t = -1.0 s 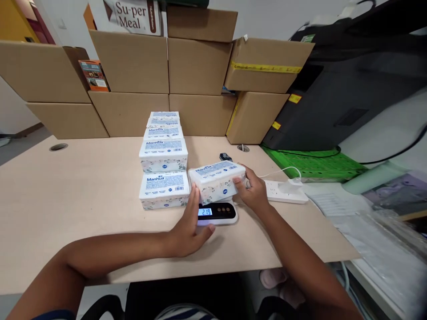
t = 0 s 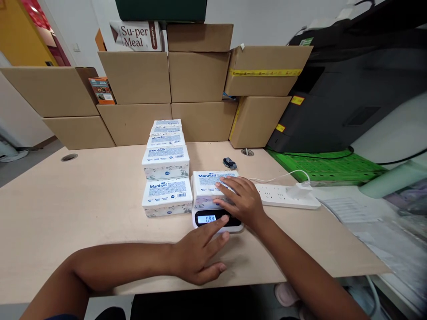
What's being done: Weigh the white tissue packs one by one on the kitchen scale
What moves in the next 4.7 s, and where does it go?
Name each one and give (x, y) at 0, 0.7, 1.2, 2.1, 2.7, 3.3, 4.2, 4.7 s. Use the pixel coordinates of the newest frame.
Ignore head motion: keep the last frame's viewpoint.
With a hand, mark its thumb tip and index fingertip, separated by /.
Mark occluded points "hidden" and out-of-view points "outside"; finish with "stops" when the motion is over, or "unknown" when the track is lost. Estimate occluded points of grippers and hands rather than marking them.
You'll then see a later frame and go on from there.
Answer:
white Manhua tissue pack: (215, 188) (214, 188) (217, 187) (224, 186) (224, 186) (224, 186) (133, 233) (84, 268)
left hand: (222, 272)/(228, 234) (222, 265)/(231, 229) (233, 275)/(238, 230) (224, 254)/(234, 217) (228, 265)/(227, 269) (218, 242)/(227, 220) (140, 309)/(70, 309) (75, 301)/(82, 277)

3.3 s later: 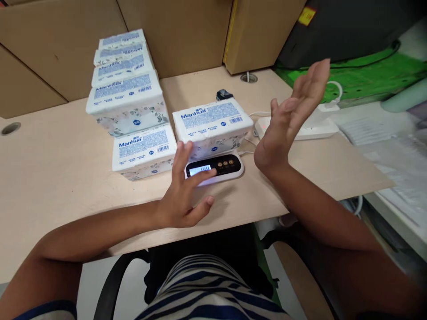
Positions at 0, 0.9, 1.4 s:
white Manhua tissue pack: (212, 127) (43, 239) (61, 253)
left hand: (210, 196)/(218, 172) (130, 280)/outside (73, 274)/(59, 263)

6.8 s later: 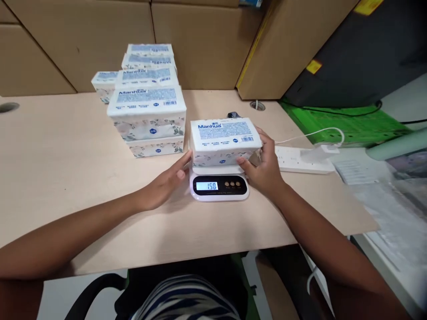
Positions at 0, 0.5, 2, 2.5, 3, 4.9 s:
white Manhua tissue pack: (224, 142) (225, 143) (222, 144) (241, 153) (80, 246) (110, 123)
right hand: (234, 160)/(250, 129) (234, 163)/(253, 133) (276, 143)/(256, 133) (268, 182)/(263, 146) (117, 265)/(97, 192) unknown

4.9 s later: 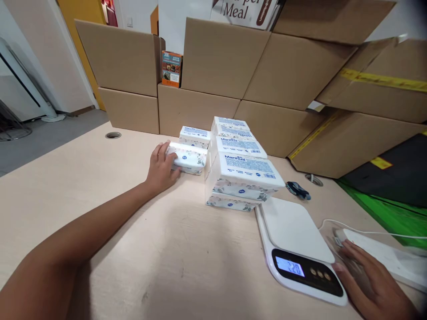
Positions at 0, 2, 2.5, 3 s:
white Manhua tissue pack: (186, 157) (192, 152) stops
left hand: (178, 168)/(177, 159) (177, 164)/(171, 147) (199, 155)/(199, 144) (199, 150)/(193, 138)

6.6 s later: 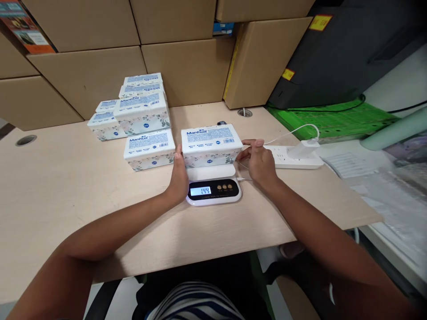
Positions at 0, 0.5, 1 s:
white Manhua tissue pack: (211, 146) (211, 146) (222, 143)
right hand: (254, 139)/(236, 146) (257, 139)/(236, 146) (230, 164)/(236, 149)

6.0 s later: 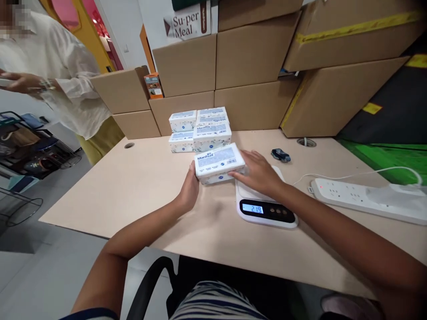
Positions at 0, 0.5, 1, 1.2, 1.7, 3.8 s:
white Manhua tissue pack: (220, 164) (270, 170) (272, 168) (272, 167) (272, 167) (178, 181)
left hand: (193, 159)/(210, 155) (240, 164)/(250, 155) (232, 166)/(236, 160) (222, 160)/(226, 152) (222, 159)/(228, 152) unknown
right hand: (230, 172)/(229, 151) (280, 180)/(288, 159) (292, 178)/(304, 157) (323, 170)/(331, 150) (341, 168)/(336, 151) (181, 189)/(176, 172)

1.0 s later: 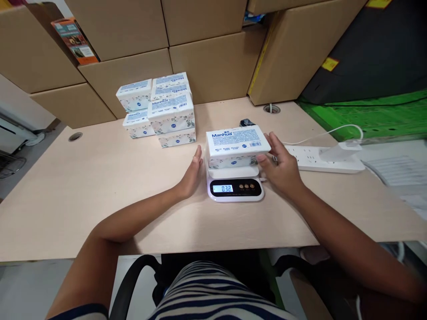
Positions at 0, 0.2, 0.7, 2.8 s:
white Manhua tissue pack: (237, 146) (237, 145) (237, 145) (142, 176)
left hand: (195, 151)/(202, 142) (183, 146)/(191, 135) (183, 145)/(193, 134) unknown
right hand: (255, 154)/(265, 130) (282, 142)/(289, 119) (297, 138)/(293, 119) (146, 185)/(138, 166)

